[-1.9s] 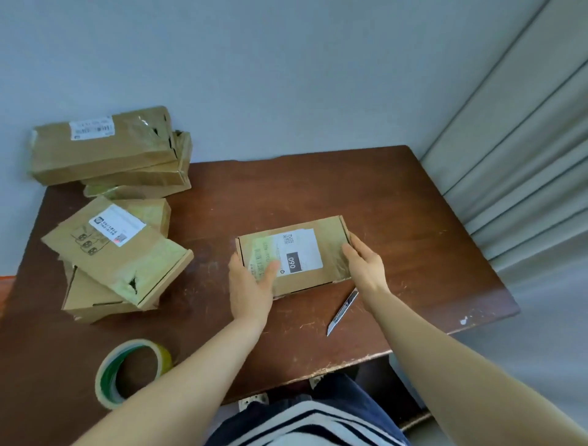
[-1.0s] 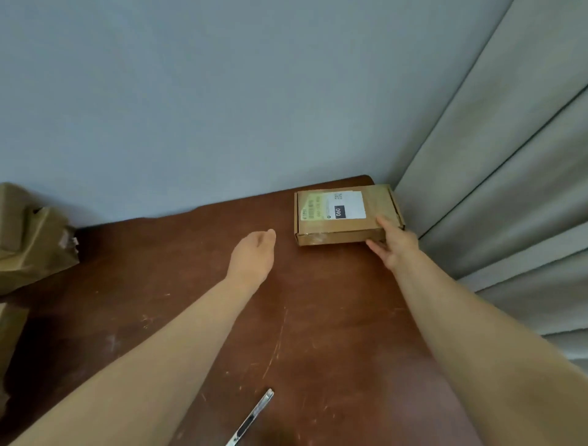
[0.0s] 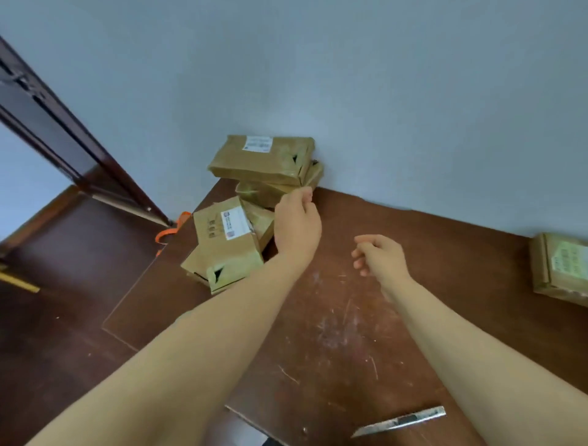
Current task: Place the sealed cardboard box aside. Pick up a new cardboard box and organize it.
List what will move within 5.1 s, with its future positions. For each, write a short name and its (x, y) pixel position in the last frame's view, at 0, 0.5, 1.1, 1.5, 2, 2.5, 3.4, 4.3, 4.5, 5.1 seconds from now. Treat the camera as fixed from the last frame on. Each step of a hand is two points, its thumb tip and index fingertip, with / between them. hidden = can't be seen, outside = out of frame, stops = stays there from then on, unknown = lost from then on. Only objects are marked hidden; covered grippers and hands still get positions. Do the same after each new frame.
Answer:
cardboard box with QR label and printed symbols: (228, 243) (230, 242) (321, 322) (307, 324) (307, 323) (307, 322) (306, 321) (306, 323) (306, 324) (301, 327)
left hand: (301, 204)/(316, 194) (180, 241)/(179, 234) (287, 288)/(276, 273) (313, 375)/(320, 319) (323, 364)/(322, 356) (324, 363)/(319, 344) (327, 362)/(322, 337) (329, 365)/(324, 340) (330, 358)/(324, 339) (288, 314)/(299, 304)
right hand: (364, 249)/(354, 242) (246, 258)/(246, 257) (356, 343)/(347, 325) (356, 331)/(352, 319) (328, 374)/(331, 367) (323, 367)/(333, 369) (345, 373)/(335, 366) (347, 376)/(338, 368) (348, 378)/(337, 369) (355, 354)/(349, 338)

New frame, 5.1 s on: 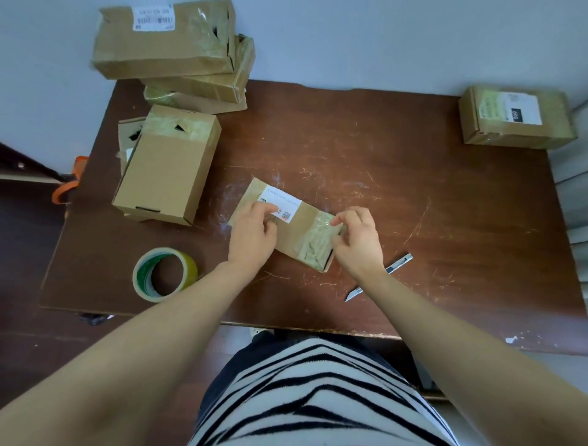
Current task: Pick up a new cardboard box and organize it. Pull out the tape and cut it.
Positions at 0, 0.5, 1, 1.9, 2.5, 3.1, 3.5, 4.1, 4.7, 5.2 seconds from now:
yellow roll of packing tape: (164, 274) (164, 274) (164, 274) (220, 249) (248, 212) (264, 217) (278, 213) (264, 193) (296, 216) (327, 210)
left hand: (265, 220)/(273, 208) (238, 222)/(226, 209) (163, 241)/(175, 229) (136, 257)/(150, 248) (229, 214)/(226, 203) (219, 192)/(223, 195) (231, 192)/(234, 197) (259, 181)/(259, 177) (296, 181)/(290, 163) (321, 176)/(323, 176)
right hand: (339, 235)/(330, 224) (309, 277)/(323, 203) (232, 246)/(214, 237) (221, 236)/(196, 252) (265, 226)/(235, 207) (259, 200)/(269, 217) (257, 179)/(273, 200) (246, 202)/(246, 164) (289, 209)/(275, 170) (323, 197)/(320, 203)

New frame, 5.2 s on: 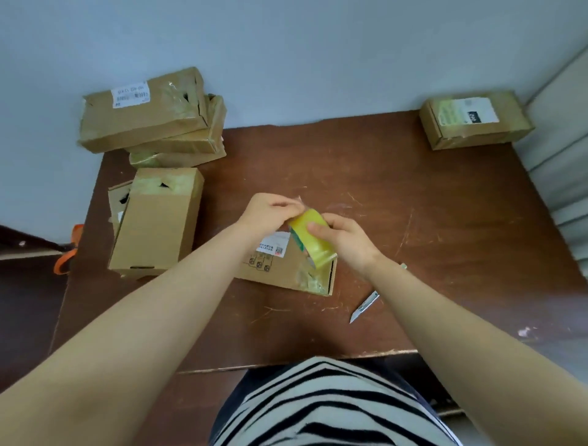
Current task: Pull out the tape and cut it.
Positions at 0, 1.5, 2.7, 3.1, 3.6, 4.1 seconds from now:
yellow roll of packing tape: (312, 237) (506, 285) (471, 231) stops
silver utility knife: (369, 301) (369, 301) (403, 295) (408, 244) (397, 270) hidden
strip of clear tape: hidden (412, 230) (388, 228) (389, 229) (383, 228) (374, 229)
left hand: (301, 206)/(304, 206) (386, 209)/(382, 208) (379, 225)/(375, 225) (373, 223)/(376, 225) (365, 221)/(375, 221) (370, 218)/(373, 215)
right hand: (306, 226)/(304, 232) (472, 244)/(496, 269) (417, 294)/(414, 287) (421, 248)/(415, 256) (415, 280)/(411, 279) (404, 231)/(386, 236)

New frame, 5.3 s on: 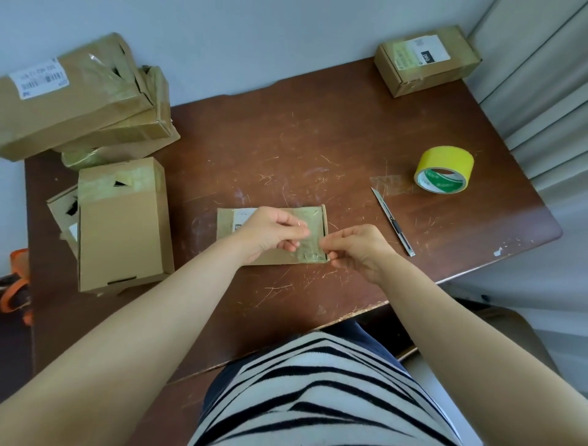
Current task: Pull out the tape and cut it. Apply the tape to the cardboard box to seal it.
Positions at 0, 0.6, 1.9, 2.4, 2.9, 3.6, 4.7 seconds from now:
strip of clear tape: (312, 238) (309, 254) (303, 250) (306, 250) (307, 244) (313, 239) (313, 239)
left hand: (306, 236)/(305, 231) (310, 250)/(308, 239) (302, 234)/(304, 239) (303, 235)/(306, 239) (304, 234)/(304, 224) (305, 258)/(307, 235) (306, 257)/(304, 226)
right hand: (317, 248)/(323, 247) (319, 255)/(317, 257) (315, 287)/(308, 258) (329, 295)/(316, 275) (325, 302)/(311, 278) (322, 228)/(321, 205) (324, 230)/(317, 209)

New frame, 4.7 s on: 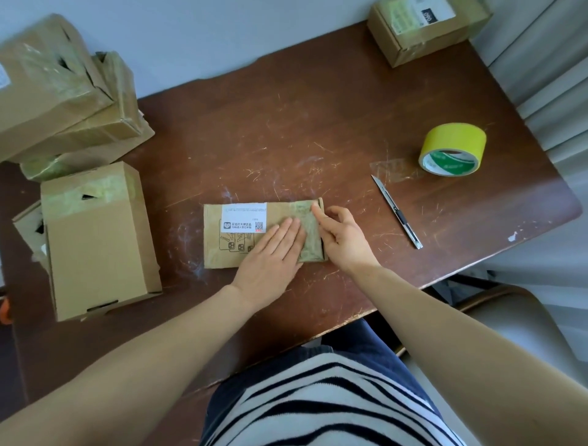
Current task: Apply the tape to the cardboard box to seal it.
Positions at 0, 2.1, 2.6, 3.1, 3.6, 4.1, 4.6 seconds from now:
yellow roll of packing tape: (452, 150) hidden hidden (472, 157) (443, 188) (455, 266) (357, 323)

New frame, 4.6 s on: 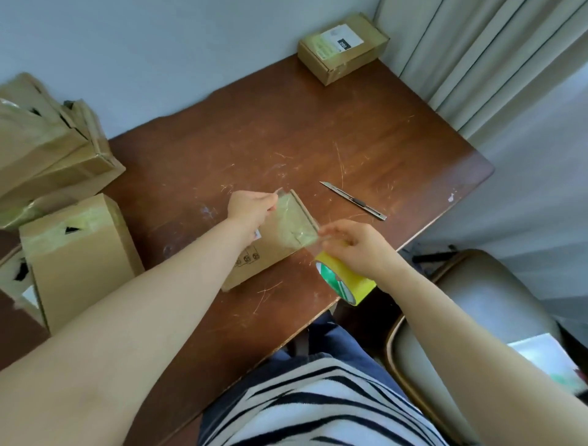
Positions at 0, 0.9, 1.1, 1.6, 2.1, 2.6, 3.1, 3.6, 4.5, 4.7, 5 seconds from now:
cardboard box with QR label and printed symbols: (266, 241) (266, 241) (266, 241) (262, 241) (259, 239) (256, 247) (254, 243) (256, 238) (235, 202) (240, 188) (247, 209)
yellow roll of packing tape: (345, 277) (329, 276) (331, 279) (330, 280) (331, 281) (325, 271) (321, 261) (324, 276) (291, 237) (300, 224) (308, 235)
left hand: (275, 198)/(279, 202) (272, 189)/(274, 196) (259, 193)/(263, 184) (288, 203)/(286, 189) (301, 266)/(291, 201) (301, 271)/(286, 199) (293, 249)/(279, 194) (288, 238)/(274, 194) (319, 157)/(284, 130) (313, 125)/(279, 108) (332, 176)/(279, 142)
right hand: (321, 243)/(314, 231) (319, 245)/(316, 249) (321, 252)/(323, 255) (320, 252)/(318, 255) (314, 249)/(315, 255) (309, 254)/(304, 235) (315, 237)/(316, 228) (303, 245)/(313, 231) (300, 169)/(276, 175) (294, 155)/(275, 172) (286, 167)/(273, 185)

